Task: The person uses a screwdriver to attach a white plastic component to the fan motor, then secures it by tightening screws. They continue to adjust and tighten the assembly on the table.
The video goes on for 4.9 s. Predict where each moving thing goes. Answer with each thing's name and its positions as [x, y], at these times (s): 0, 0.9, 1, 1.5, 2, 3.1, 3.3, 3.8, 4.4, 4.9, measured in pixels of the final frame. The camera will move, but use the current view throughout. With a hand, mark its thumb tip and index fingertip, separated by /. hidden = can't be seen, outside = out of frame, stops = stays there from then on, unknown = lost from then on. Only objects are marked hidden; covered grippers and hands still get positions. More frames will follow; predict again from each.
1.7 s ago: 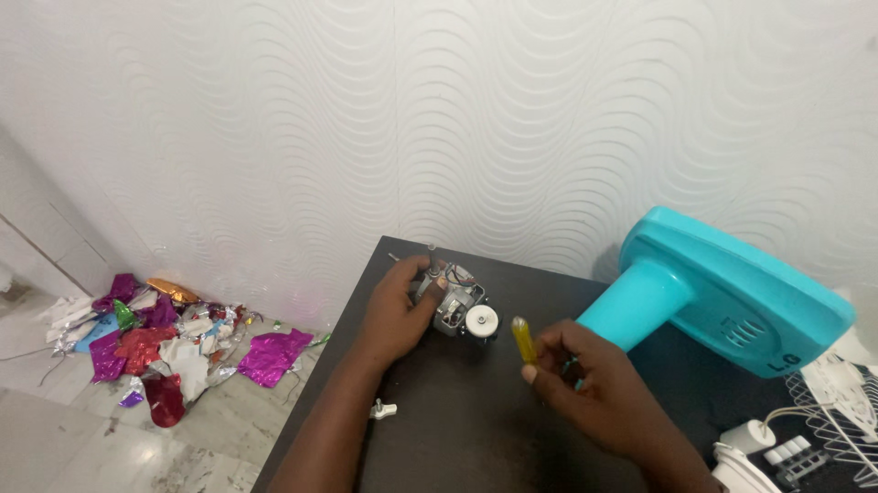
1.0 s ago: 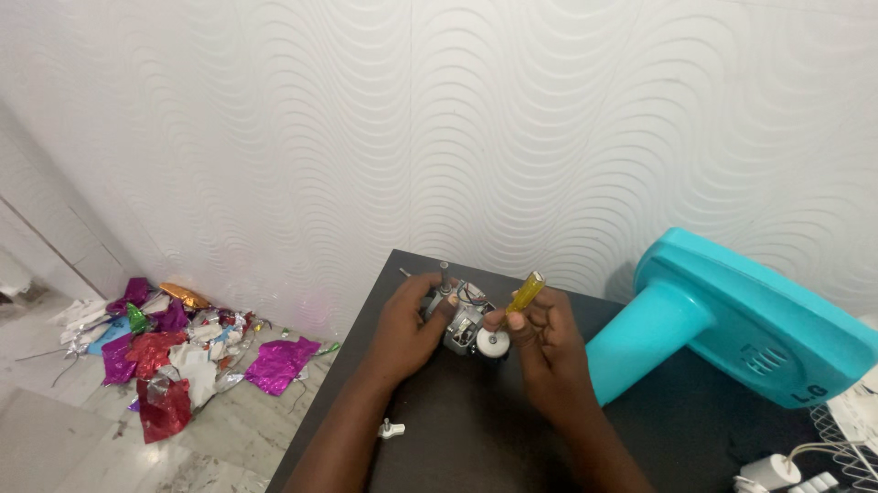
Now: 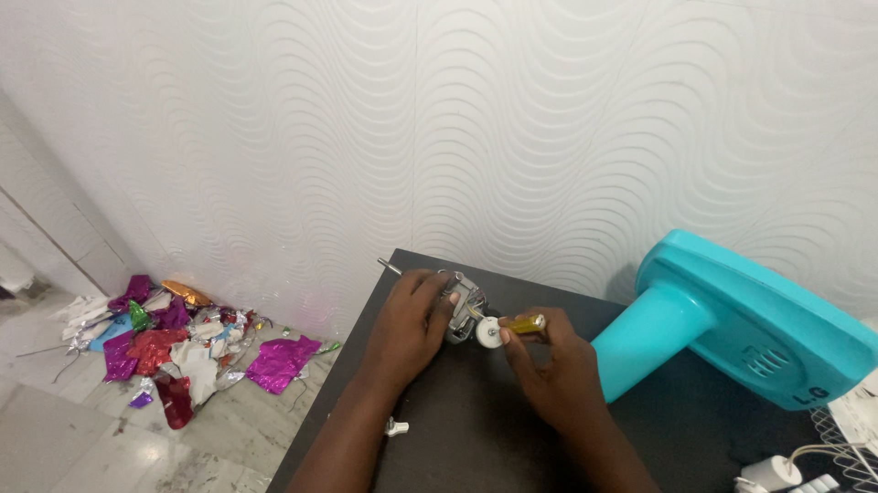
yellow-handled screwdriver: [523, 325] [527, 342] [529, 338] [531, 346] [527, 345] [523, 342] stops
right hand: [506, 335]/[521, 317] [506, 347]/[510, 330] [507, 342]/[512, 326] [506, 340]/[524, 339] [497, 343]/[512, 336] [507, 342]/[518, 328] [506, 336]/[522, 326] [504, 335]/[528, 322] [507, 335]/[540, 344] [511, 341]/[528, 332]

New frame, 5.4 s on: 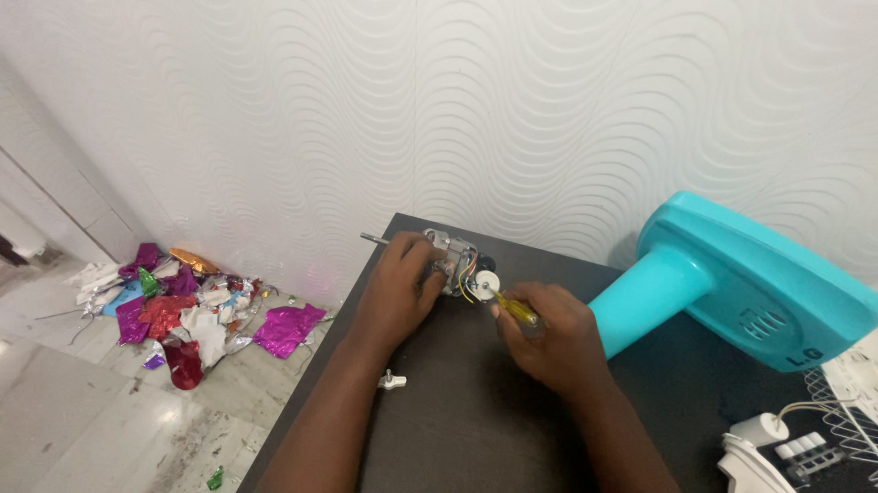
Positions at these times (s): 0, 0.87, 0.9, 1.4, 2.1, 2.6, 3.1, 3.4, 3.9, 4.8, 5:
left hand: [443, 274]/[441, 254] [443, 274]/[440, 255] [443, 274]/[440, 255] [444, 274]/[441, 256] [447, 279]/[441, 260] [449, 273]/[455, 240] [450, 282]/[456, 251] [448, 278]/[455, 247] [447, 282]/[458, 253] stops
right hand: [497, 311]/[511, 296] [499, 316]/[509, 301] [500, 316]/[509, 301] [500, 302]/[516, 292] [510, 305]/[517, 290] [507, 307]/[513, 290] [497, 299]/[527, 314] [500, 302]/[519, 286] [506, 317]/[512, 296] stops

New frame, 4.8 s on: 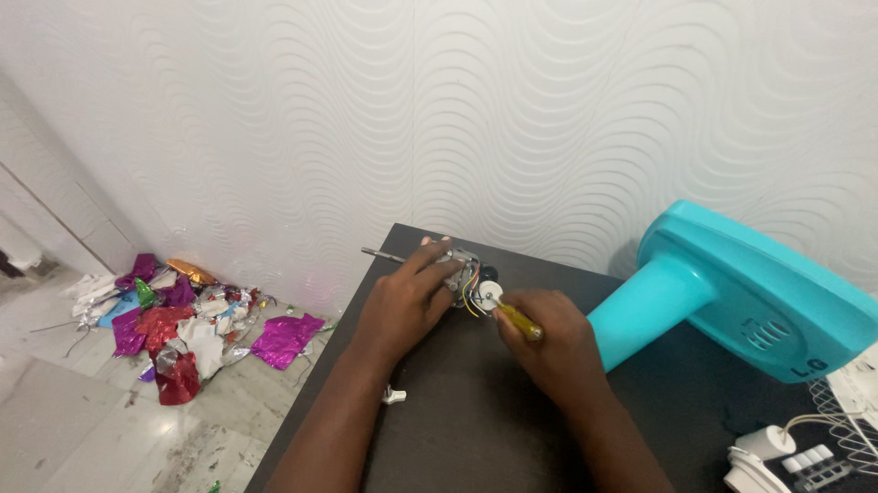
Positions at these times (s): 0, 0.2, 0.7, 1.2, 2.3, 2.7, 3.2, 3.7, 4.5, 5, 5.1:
right hand: [497, 317]/[506, 300] [500, 320]/[508, 305] [501, 318]/[516, 305] [504, 324]/[512, 307] [495, 314]/[517, 314] [494, 319]/[504, 308] [494, 317]/[507, 304] [492, 316]/[516, 308] [501, 319]/[509, 302] [499, 312]/[523, 313] [498, 314]/[523, 318]

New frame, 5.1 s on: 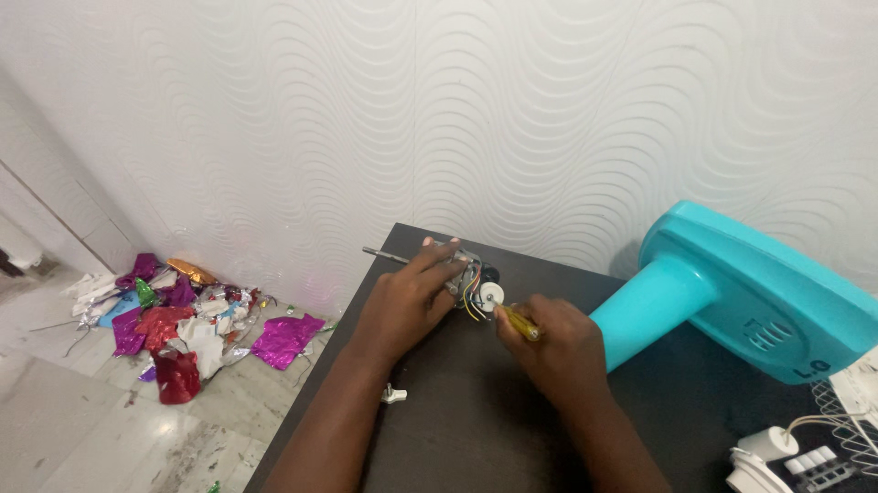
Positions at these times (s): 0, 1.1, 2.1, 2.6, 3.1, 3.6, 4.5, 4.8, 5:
yellow-handled screwdriver: [517, 320] [535, 311] [520, 307] [518, 307] [517, 304] [520, 294] [526, 306] stops
left hand: [452, 296]/[463, 262] [450, 270]/[454, 246] [451, 263]/[448, 240] [453, 267]/[439, 236] [456, 269]/[435, 248] [460, 273]/[438, 257] [481, 299]/[448, 244] [478, 299]/[442, 245] [478, 310]/[444, 240]
right hand: [498, 314]/[523, 318] [514, 299]/[515, 283] [495, 321]/[504, 283] [492, 323]/[503, 281] [505, 321]/[501, 288] [508, 315]/[507, 290] [504, 305]/[514, 291] stops

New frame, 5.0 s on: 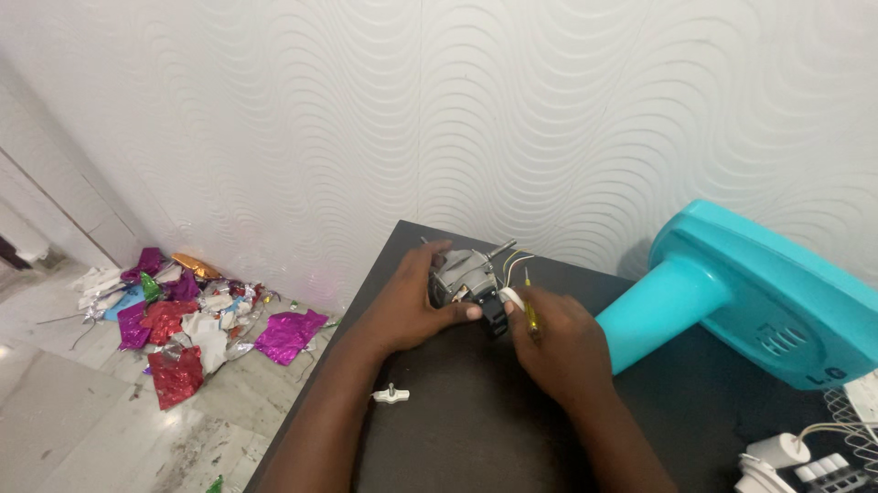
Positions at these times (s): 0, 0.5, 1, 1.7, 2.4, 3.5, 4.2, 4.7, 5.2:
yellow-handled screwdriver: [530, 307] [530, 313] [524, 309] [527, 300] [527, 291] [523, 278] [530, 283] [534, 281] [551, 279]
left hand: [481, 314]/[448, 242] [469, 342]/[456, 259] [469, 325]/[457, 258] [474, 313]/[469, 246] [477, 322]/[460, 251] [480, 343]/[446, 274] [477, 296]/[437, 287] [466, 264]/[437, 279] [520, 300]/[513, 316]
right hand: [509, 305]/[517, 292] [508, 311]/[516, 294] [495, 328]/[513, 289] [512, 318]/[515, 285] [510, 321]/[515, 278] [500, 319]/[512, 283] [506, 318]/[515, 290] [510, 305]/[519, 289] [526, 302]/[533, 297]

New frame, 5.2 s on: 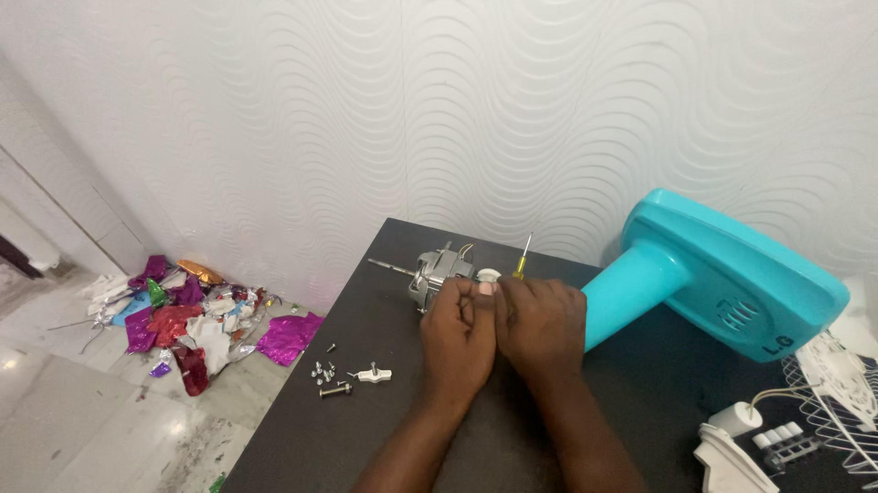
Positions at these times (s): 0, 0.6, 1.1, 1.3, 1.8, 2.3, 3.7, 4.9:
yellow-handled screwdriver: [521, 267] [568, 277] [627, 337] [627, 355] [635, 354] [629, 365] [635, 370] [636, 374]
left hand: [489, 286]/[484, 302] [520, 303]/[513, 314] [563, 352]/[553, 344] [603, 380]/[604, 368] [634, 373]/[633, 364] [623, 379]/[626, 372] [642, 402]/[645, 380] [664, 425]/[674, 400]
right hand: [498, 289]/[505, 285] [540, 292]/[545, 285] [591, 354]/[600, 355] [593, 372]/[602, 374] [621, 373]/[620, 372] [620, 373]/[620, 362] [725, 344]/[748, 342] [753, 383]/[778, 368]

